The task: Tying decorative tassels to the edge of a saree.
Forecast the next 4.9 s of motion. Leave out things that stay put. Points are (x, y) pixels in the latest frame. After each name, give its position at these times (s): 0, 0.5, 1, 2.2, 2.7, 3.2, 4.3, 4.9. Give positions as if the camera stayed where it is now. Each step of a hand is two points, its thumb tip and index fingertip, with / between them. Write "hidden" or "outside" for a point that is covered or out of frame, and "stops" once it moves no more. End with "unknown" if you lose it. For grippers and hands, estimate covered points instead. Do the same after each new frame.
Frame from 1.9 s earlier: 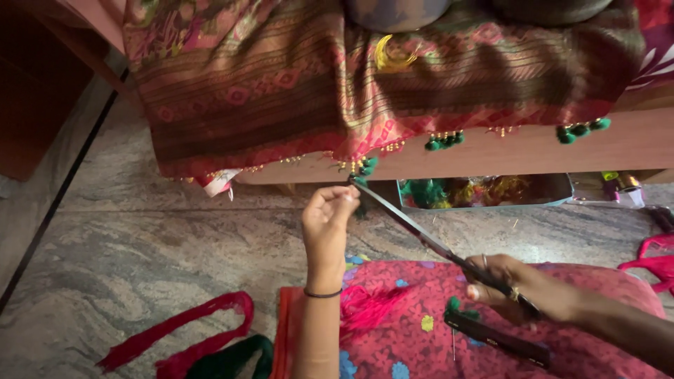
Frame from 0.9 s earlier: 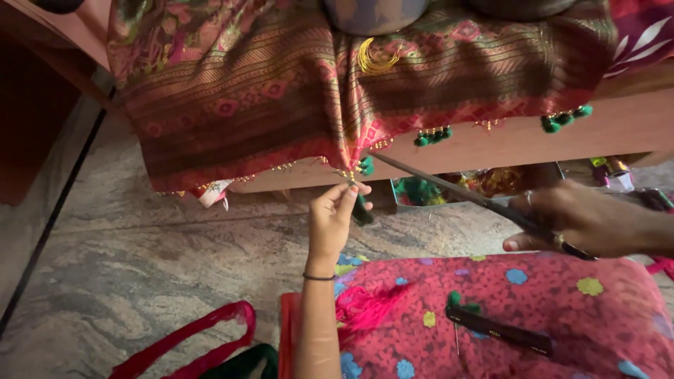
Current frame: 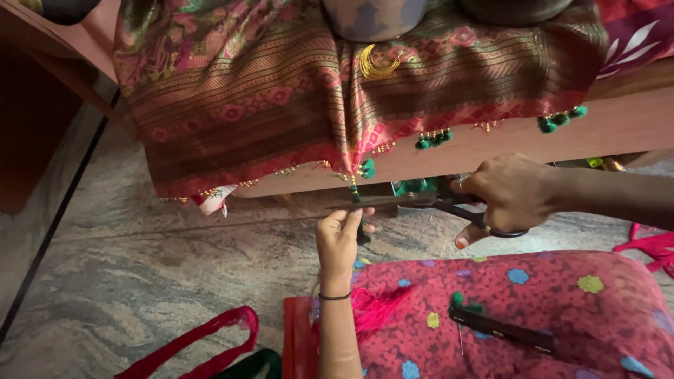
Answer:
green thread bundle on a needle: (362, 230) (360, 225) (384, 232) (519, 271) (488, 258) hidden (346, 219) (343, 213)
left hand: (358, 209)/(367, 210) (352, 210)/(361, 210) (381, 213)/(392, 212) (337, 196)/(334, 184) (321, 199)/(324, 192) (317, 200)/(319, 197) (328, 203)/(328, 202) (326, 203)/(324, 203)
right hand: (460, 249)/(457, 190) (463, 249)/(474, 215) (535, 373)/(526, 351) (561, 310)/(549, 290) (470, 279)/(468, 268) (375, 231)/(365, 218) (340, 193)/(333, 188) (338, 194)/(332, 190)

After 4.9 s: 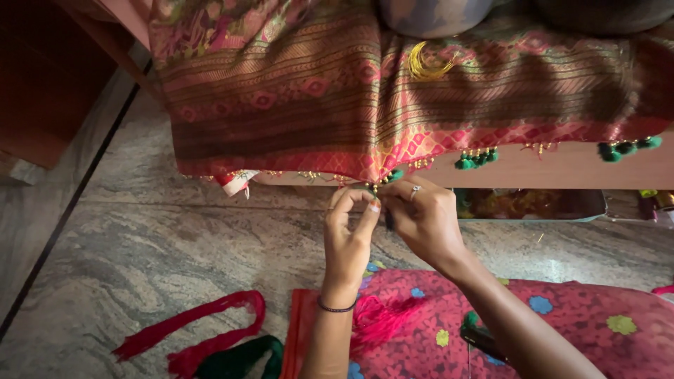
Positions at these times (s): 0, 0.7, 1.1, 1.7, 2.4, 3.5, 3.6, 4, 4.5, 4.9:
green thread bundle on a needle: (388, 216) (388, 216) (387, 219) (399, 210) (381, 217) (400, 219) (399, 218) (399, 208) (409, 204) (411, 212)
left hand: (375, 204)/(372, 204) (379, 205)/(374, 204) (380, 202)/(376, 200) (399, 204)/(399, 185) (372, 185)/(386, 172) (387, 180)/(398, 176) (389, 180)/(401, 175) (386, 172)/(395, 165) (392, 182)/(406, 164) (391, 174)/(402, 152)
right hand: (389, 196)/(383, 191) (392, 197)/(386, 190) (387, 200)/(386, 196) (412, 196)/(404, 187) (374, 185)/(367, 174) (406, 172)/(394, 170) (406, 172)/(394, 170) (405, 163)/(394, 160) (415, 150)/(403, 153) (396, 149)/(387, 143)

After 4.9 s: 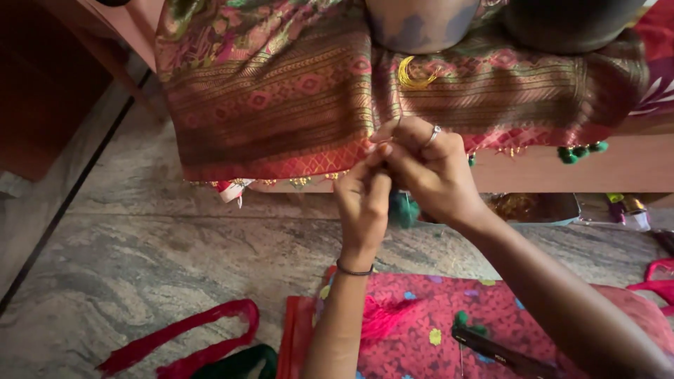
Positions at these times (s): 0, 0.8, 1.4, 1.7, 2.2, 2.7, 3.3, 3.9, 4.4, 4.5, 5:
green thread bundle on a needle: (402, 207) (386, 197) (377, 176) (375, 174) (378, 167) (391, 160) (408, 220) (403, 225) (391, 212) (392, 217) (395, 204)
left hand: (384, 172)/(394, 153) (374, 170)/(390, 178) (371, 185)/(386, 194) (371, 184)/(386, 193) (373, 188)/(387, 197) (380, 193)/(397, 196) (394, 198)/(384, 199) (395, 200)/(383, 209) (386, 210)/(376, 220) (388, 212)/(378, 222) (383, 195)/(392, 196)
right hand: (390, 148)/(382, 143) (383, 136)/(377, 125) (372, 103)/(375, 98) (371, 97)/(372, 94) (393, 85)/(389, 80) (408, 76)/(412, 72) (435, 257)/(436, 250) (429, 262)/(430, 256) (424, 190)/(403, 199) (399, 194)/(385, 205) (400, 213)/(390, 219)

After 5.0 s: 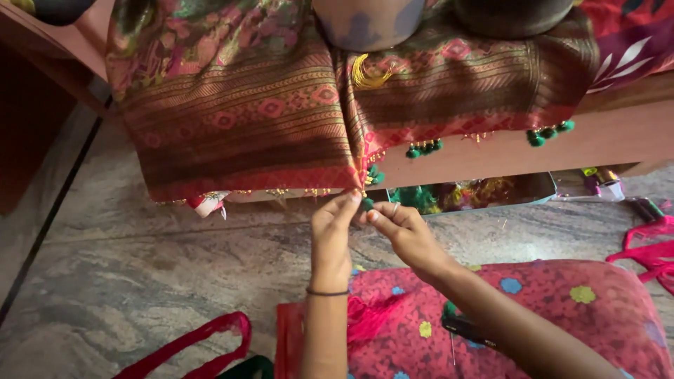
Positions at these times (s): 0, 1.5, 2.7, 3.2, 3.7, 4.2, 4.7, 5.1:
dark brown comb: (468, 332) (468, 332) (468, 332) (468, 332) (475, 342) (452, 228) (449, 222) (438, 219)
green thread bundle on a needle: (366, 205) (396, 221) (367, 203) (383, 230) (372, 240) (373, 246) (373, 229) (369, 223)
left hand: (353, 197)/(363, 197) (359, 197)/(370, 198) (354, 207)/(358, 196) (373, 211)/(384, 205) (363, 209)/(379, 209) stops
right hand: (373, 215)/(363, 221) (432, 254)/(424, 267) (367, 210)/(358, 215) (381, 224)/(373, 225) (480, 350)/(481, 337) (416, 228)/(378, 210) (438, 237)/(402, 225) (420, 234)/(388, 225)

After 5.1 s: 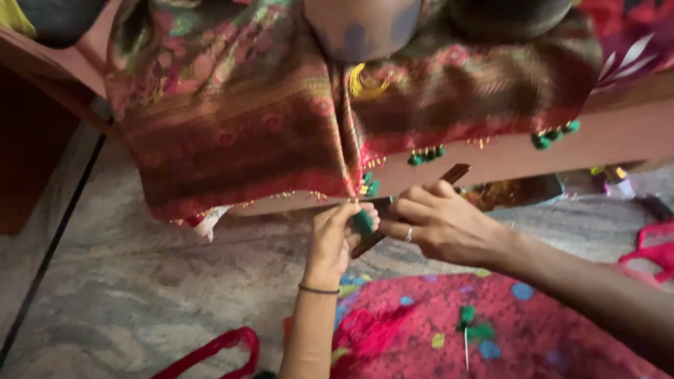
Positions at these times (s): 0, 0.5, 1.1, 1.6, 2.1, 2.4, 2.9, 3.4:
dark brown comb: (411, 211) (441, 230) (442, 214) (466, 334) hidden hidden hidden hidden
left hand: (353, 205)/(367, 206) (356, 202)/(369, 202) (361, 207)/(373, 207) (363, 220)/(373, 218) (362, 228)/(368, 227) (348, 220)/(362, 209) (357, 214)/(368, 209) (359, 217)/(366, 212)
right hand: (413, 231)/(379, 223) (420, 219)/(408, 211) (401, 212)/(387, 213) (462, 326)/(458, 321) (353, 212)/(348, 220) (366, 231)/(356, 242) (361, 224)/(353, 233) (353, 98)/(355, 84)

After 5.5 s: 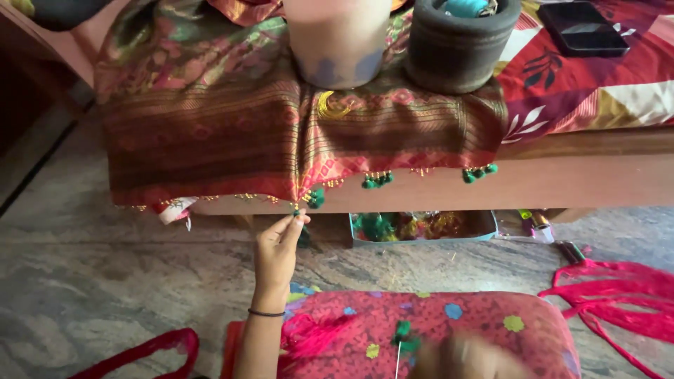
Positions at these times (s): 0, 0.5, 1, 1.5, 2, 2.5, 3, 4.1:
green thread bundle on a needle: (302, 232) (301, 239) (305, 233) (316, 240) (311, 241) (300, 223) (297, 225) (294, 229)
thin gold thread strand: hidden hidden hidden (317, 215) (310, 217) (290, 209) (293, 216) (289, 219)
left hand: (299, 218)/(306, 215) (297, 224)/(304, 220) (302, 219)/(308, 217) (311, 225)/(320, 225) (311, 226)/(320, 227) (307, 230)/(311, 230) (298, 232)/(299, 229) (298, 228)/(297, 225)
right hand: (481, 337)/outside (523, 316)/(512, 303) (422, 326)/(406, 317) (321, 218)/(319, 215) (322, 223)/(315, 220) (298, 210)/(293, 205) (301, 230)/(294, 222) (292, 224)/(283, 213)

